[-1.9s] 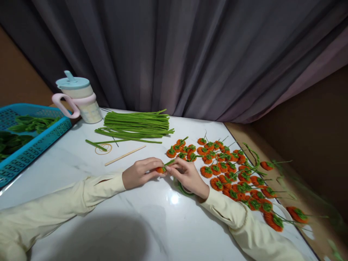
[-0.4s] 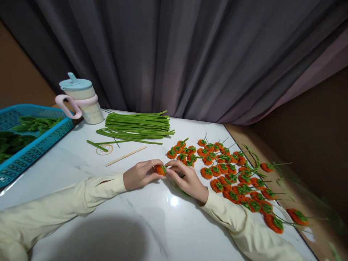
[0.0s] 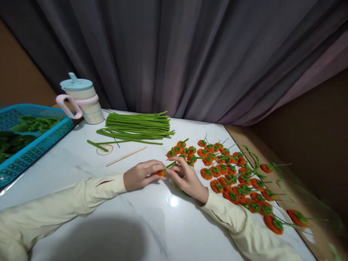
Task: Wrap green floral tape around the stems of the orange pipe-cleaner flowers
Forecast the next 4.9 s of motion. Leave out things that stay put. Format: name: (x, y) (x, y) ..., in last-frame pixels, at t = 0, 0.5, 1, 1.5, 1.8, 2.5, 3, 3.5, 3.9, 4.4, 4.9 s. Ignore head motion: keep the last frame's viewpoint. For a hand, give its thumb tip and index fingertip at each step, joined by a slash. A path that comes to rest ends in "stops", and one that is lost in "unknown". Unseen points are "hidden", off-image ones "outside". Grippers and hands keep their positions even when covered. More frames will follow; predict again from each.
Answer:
left hand: (161, 177)/(167, 170) (162, 176)/(167, 173) (162, 174)/(165, 174) (160, 172)/(165, 174) (162, 174)/(164, 175) (161, 175)/(165, 177) (162, 177)/(165, 178) (163, 176)/(162, 177) (163, 176)/(162, 174) stops
right hand: (168, 170)/(167, 161) (166, 171)/(167, 168) (167, 173)/(167, 171) (166, 177)/(166, 171) (166, 175)/(166, 171) (167, 176)/(166, 173) (167, 176)/(166, 175) (169, 176)/(166, 176) (172, 177)/(167, 179) (171, 178)/(165, 177) (172, 178)/(166, 177)

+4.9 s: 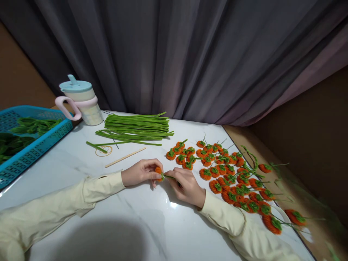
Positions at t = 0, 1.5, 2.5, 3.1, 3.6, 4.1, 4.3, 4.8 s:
left hand: (163, 176)/(161, 174) (161, 169)/(161, 174) (158, 179)/(160, 180) (156, 178)/(160, 180) (159, 180)/(159, 179) (163, 176)/(161, 176) (163, 177)/(161, 177) (166, 175)/(162, 176)
right hand: (171, 178)/(165, 177) (169, 178)/(162, 175) (162, 179)/(163, 182) (162, 179)/(162, 180) (160, 182)/(162, 180) (164, 179)/(165, 179) stops

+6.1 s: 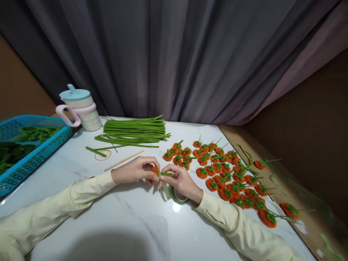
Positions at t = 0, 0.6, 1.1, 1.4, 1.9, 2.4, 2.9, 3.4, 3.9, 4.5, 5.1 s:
orange pipe-cleaner flower with green stem: (156, 173) (156, 173) (156, 173) (156, 173) (156, 177) (155, 178) (153, 180) (152, 184) (152, 180) stops
left hand: (161, 178)/(158, 174) (161, 179)/(158, 175) (161, 179)/(158, 175) (161, 178)/(158, 175) (162, 179)/(159, 176) (162, 179)/(159, 177) (161, 180)/(157, 180) (161, 178)/(155, 180) (159, 171)/(156, 182) (154, 190)/(159, 180) (157, 184)/(155, 184)
right hand: (160, 178)/(161, 177) (160, 178)/(162, 177) (161, 176)/(162, 177) (161, 176)/(162, 176) (160, 180)/(163, 176) (160, 180)/(163, 177) (165, 182)/(160, 181) (165, 184)/(157, 182) (163, 186)/(158, 185) (159, 183)/(161, 185) (158, 185)/(157, 185)

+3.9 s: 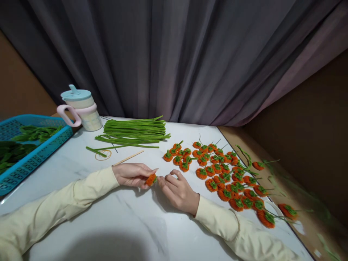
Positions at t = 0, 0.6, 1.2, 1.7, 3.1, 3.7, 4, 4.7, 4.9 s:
orange pipe-cleaner flower with green stem: (152, 180) (153, 178) (152, 180) (153, 180) (150, 181) (153, 174) (150, 182) (147, 185) (147, 184)
left hand: (159, 171)/(155, 182) (154, 190)/(158, 180) (156, 184)/(154, 184) (159, 176)/(155, 180) (155, 183)/(154, 182) (158, 182)/(158, 176) (157, 184)/(151, 187) (155, 188)/(152, 194) (154, 188)/(153, 194)
right hand: (163, 186)/(158, 185) (159, 183)/(161, 185) (158, 185)/(157, 185) (160, 181)/(158, 183) (160, 183)/(156, 183) (159, 180)/(156, 183) (156, 183)/(155, 186) (160, 188)/(156, 193) (160, 187)/(157, 192)

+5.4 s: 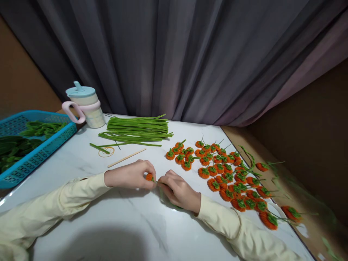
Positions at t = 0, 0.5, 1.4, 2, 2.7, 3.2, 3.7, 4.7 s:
left hand: (153, 185)/(152, 187) (154, 186)/(153, 193) (156, 177)/(155, 184) (151, 184)/(147, 190) (155, 178)/(151, 186) (153, 178)/(148, 189) (159, 174)/(159, 180) (154, 180)/(160, 183)

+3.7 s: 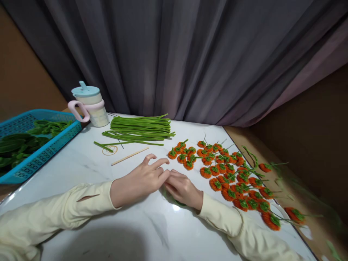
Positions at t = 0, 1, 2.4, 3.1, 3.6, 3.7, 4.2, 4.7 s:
left hand: (161, 173)/(162, 178) (157, 178)/(162, 181) (154, 181)/(162, 179) (161, 179)/(159, 179) (155, 183)/(154, 187) (156, 187)/(154, 188) (161, 182)/(155, 184) (161, 183)/(154, 189)
right hand: (165, 183)/(163, 188) (165, 184)/(160, 187) (163, 183)/(159, 180) (165, 177)/(162, 179) (165, 182)/(160, 180) (166, 185)/(159, 185) stops

